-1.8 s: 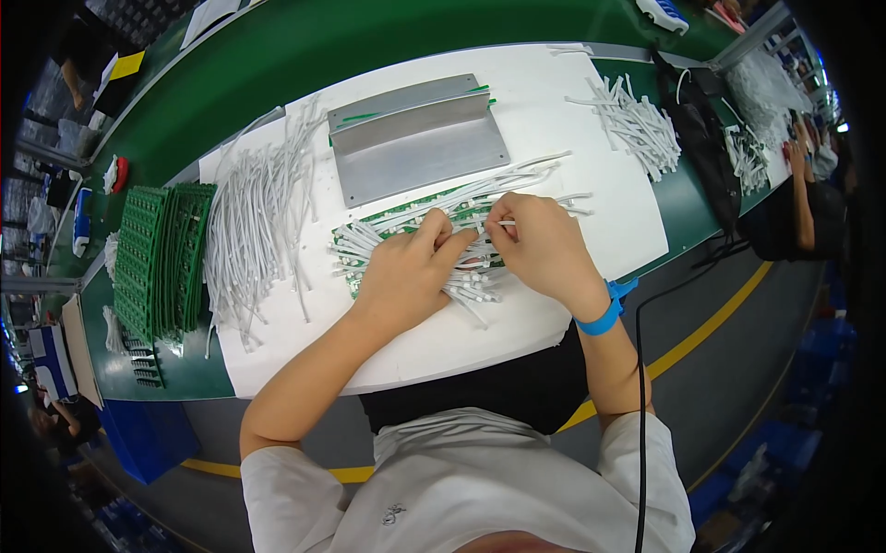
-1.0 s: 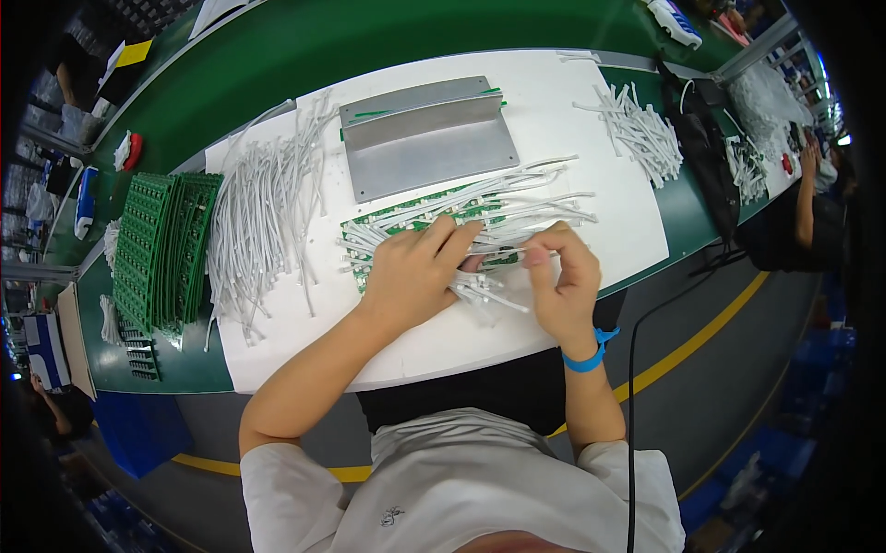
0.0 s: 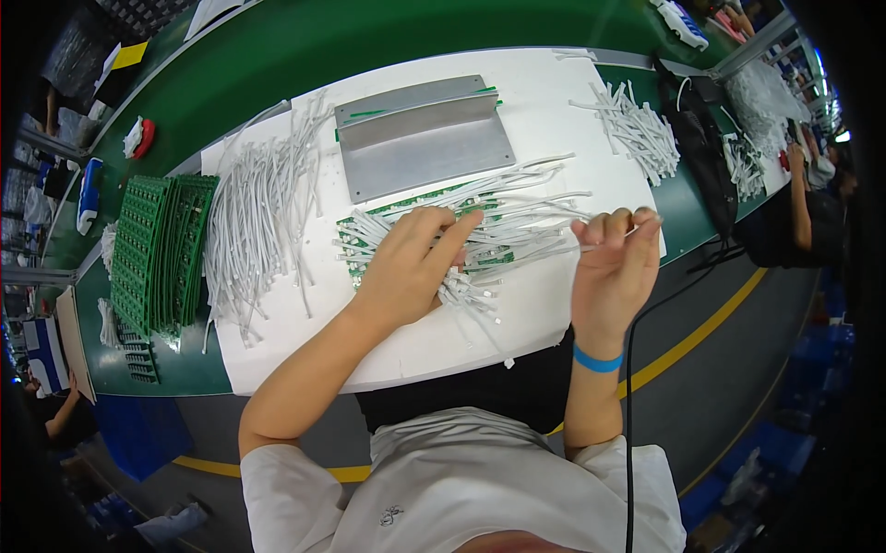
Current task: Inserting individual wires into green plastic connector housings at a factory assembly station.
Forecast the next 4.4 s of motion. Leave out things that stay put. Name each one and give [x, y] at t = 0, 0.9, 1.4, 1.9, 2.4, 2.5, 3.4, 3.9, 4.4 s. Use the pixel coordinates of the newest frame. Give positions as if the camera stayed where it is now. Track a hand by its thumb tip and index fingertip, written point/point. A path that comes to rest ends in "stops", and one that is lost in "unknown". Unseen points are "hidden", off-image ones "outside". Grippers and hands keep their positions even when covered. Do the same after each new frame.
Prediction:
white wire: [609, 239] [538, 230] [556, 241] [533, 229] [529, 229] [532, 231] [532, 230] [525, 229] [540, 246]
left hand: [454, 256]/[479, 216] [464, 254]/[476, 235] [460, 261]/[483, 241] stops
right hand: [652, 220]/[624, 217] [528, 231]/[525, 223] [529, 244]/[527, 236] [513, 240]/[517, 232] [506, 244]/[511, 237] [505, 245]/[512, 239] [507, 241]/[507, 239] [499, 246]/[505, 242] [538, 308]/[533, 277]

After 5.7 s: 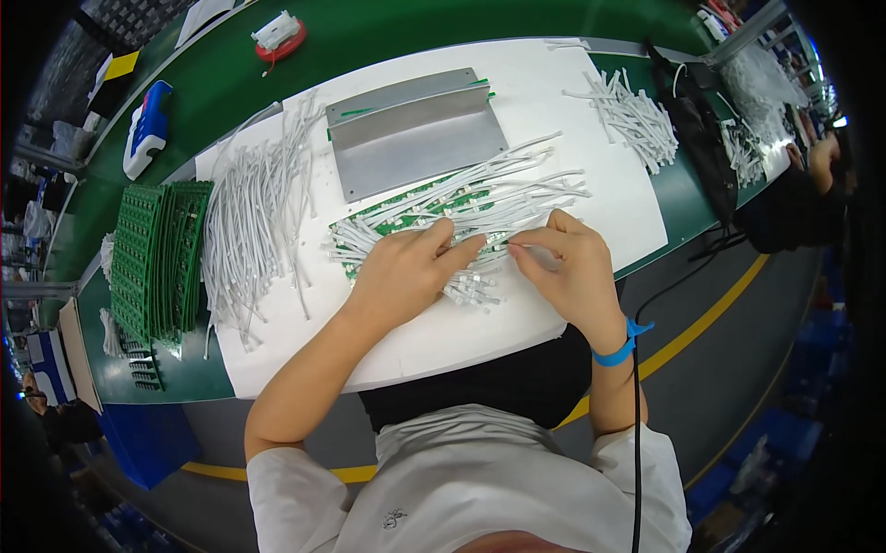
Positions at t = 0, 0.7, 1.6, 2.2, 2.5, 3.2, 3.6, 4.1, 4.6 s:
white wire: hidden hidden hidden hidden [485, 303] [615, 296] [536, 255] stops
left hand: [450, 266]/[480, 241] [451, 272]/[474, 253] [454, 284]/[481, 255] [462, 276]/[471, 255] [465, 278]/[471, 262] [467, 276]/[496, 242] [470, 278]/[488, 258] [448, 288]/[484, 267] [453, 292]/[485, 270]
right hand: [520, 251]/[520, 242] [512, 243]/[511, 235] [507, 242]/[510, 238] [535, 247]/[537, 234] [493, 315]/[501, 301] [677, 243]/[645, 239] [551, 247]/[542, 229] [513, 254]/[514, 253] [506, 256]/[515, 260]

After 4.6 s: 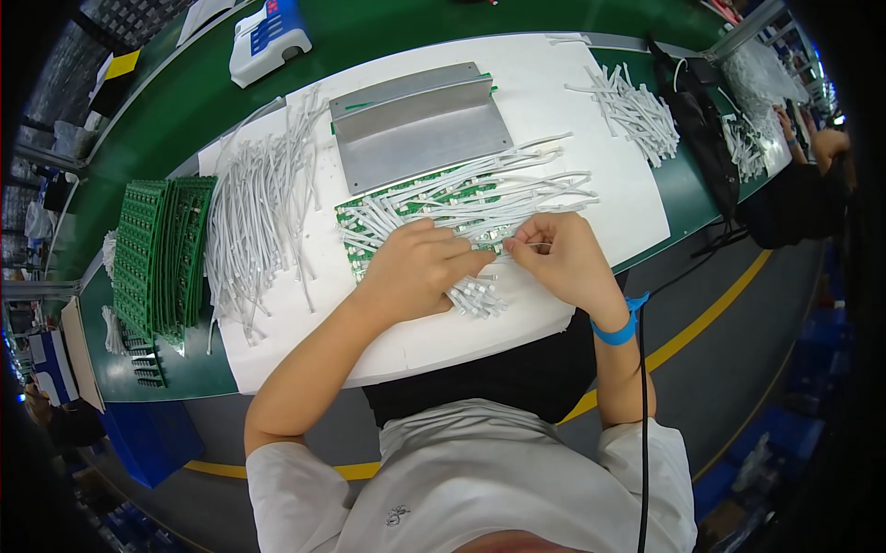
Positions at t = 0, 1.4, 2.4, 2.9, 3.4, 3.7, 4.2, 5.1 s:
green circuit board panel: [425, 220] [425, 220] [439, 223] [437, 247] [534, 167] [550, 182] [591, 134] [516, 237]
bundle of white wires: [422, 260] [438, 240] hidden hidden hidden hidden hidden hidden
left hand: [456, 285]/[488, 262] [454, 245]/[451, 229] [439, 290]/[397, 193] [449, 281]/[414, 211] [523, 187]/[520, 170] [532, 213]/[570, 223] [503, 140]/[508, 70] [540, 221]/[543, 216]
right hand: [509, 248]/[518, 253] [509, 232]/[521, 236] [491, 310]/[487, 298] [488, 317]/[487, 301] [609, 267]/[586, 256] [654, 203]/[595, 192] [599, 208]/[616, 176] [550, 143]/[562, 190]

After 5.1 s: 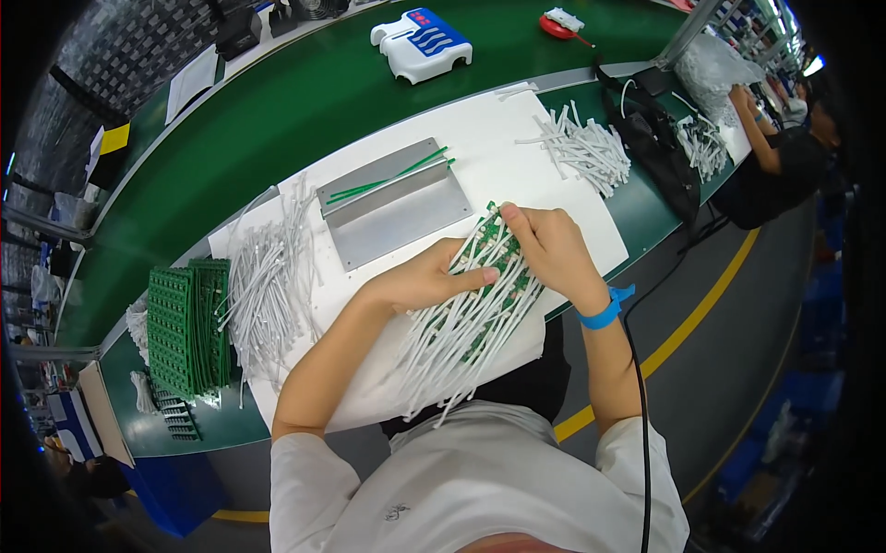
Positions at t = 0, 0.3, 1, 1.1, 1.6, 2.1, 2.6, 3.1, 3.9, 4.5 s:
green circuit board panel: [485, 288] [485, 284] [469, 258] [459, 257] [449, 252] [482, 293] [476, 271] [473, 258] [460, 314] [470, 287]
green board strip with white wires: hidden hidden [678, 319] [652, 251] [505, 169] [510, 167] [510, 167] [510, 167] [510, 167] hidden
green board strip with white wires: hidden hidden hidden hidden hidden hidden hidden [511, 323] [509, 167] [508, 171]
left hand: [499, 275]/[505, 267] [499, 280]/[505, 268] [448, 203]/[469, 228] [440, 202]/[459, 228] [438, 213]/[452, 231] [478, 276]/[487, 283] [459, 221]/[477, 245] [456, 218]/[460, 228] [475, 260]/[471, 277] [467, 274]/[480, 273]
right hand: [501, 208]/[518, 242] [501, 205]/[510, 244] [698, 294]/[632, 303] [655, 213]/[618, 238] [514, 146]/[520, 132] [495, 229]/[496, 257] [493, 227]/[521, 234] [501, 341]/[525, 309] [509, 158]/[523, 158] [478, 238]/[500, 254]

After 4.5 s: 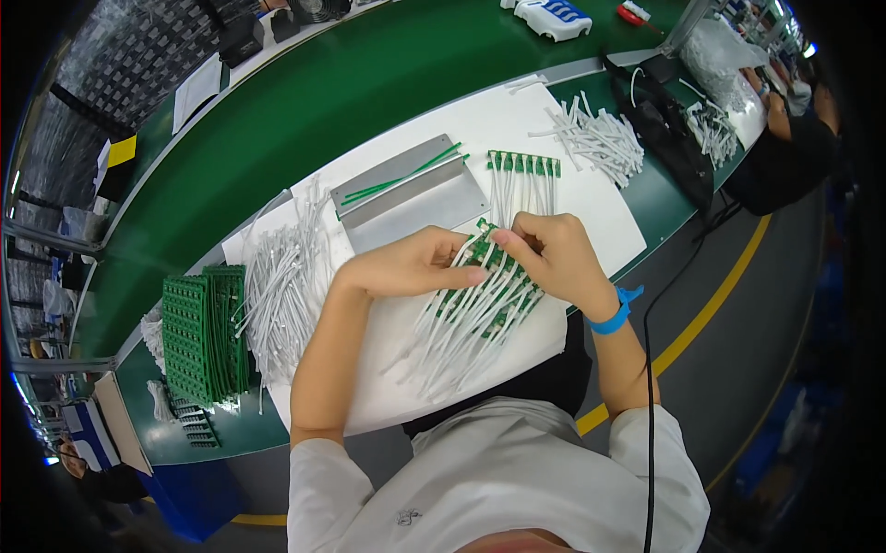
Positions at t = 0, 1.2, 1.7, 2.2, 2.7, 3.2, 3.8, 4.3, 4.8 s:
green circuit board panel: [490, 283] [506, 290] [509, 269] [457, 214] [497, 248] [509, 268] [472, 222] [426, 175] [489, 236]
green board strip with white wires: hidden hidden [540, 389] [520, 166] [520, 166] [520, 166] [520, 166] hidden hidden
green board strip with white wires: hidden hidden hidden hidden hidden hidden [572, 280] [517, 164] [527, 168]
left hand: [487, 270]/[499, 269] [488, 281]/[507, 281] [481, 251]/[487, 255] [423, 185]/[439, 189] [490, 242]/[498, 222] [504, 290]/[506, 274] [450, 196]/[464, 214] [397, 155]/[415, 170] [475, 209]/[477, 235]
right hand: [496, 234]/[519, 249] [537, 264]/[553, 271] [545, 385]/[559, 369] [519, 166]/[543, 177] [509, 204]/[519, 217] [510, 226]/[515, 256] [581, 245]/[588, 261] [523, 148]/[531, 156] [511, 215]/[518, 216]

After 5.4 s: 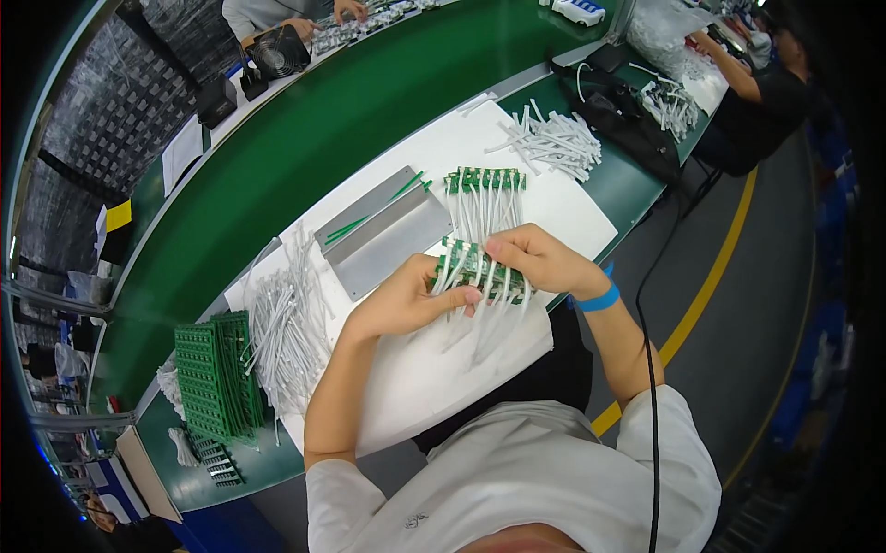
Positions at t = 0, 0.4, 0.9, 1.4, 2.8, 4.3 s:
green circuit board panel: [480, 274] [482, 297] [361, 248] [331, 316] [382, 293] [367, 292]
green board strip with white wires: hidden [526, 261] [489, 174] [475, 184] stops
left hand: [478, 297]/[477, 299] [461, 284]/[489, 284] [332, 261]/[356, 237] [327, 324]/[329, 314] [387, 294]/[388, 287] [369, 291]/[366, 270]
right hand: [484, 247]/[472, 271] [537, 254]/[551, 270] [509, 159]/[520, 158] [368, 208]/[354, 241] [381, 271]/[398, 273] [399, 248]/[415, 245]

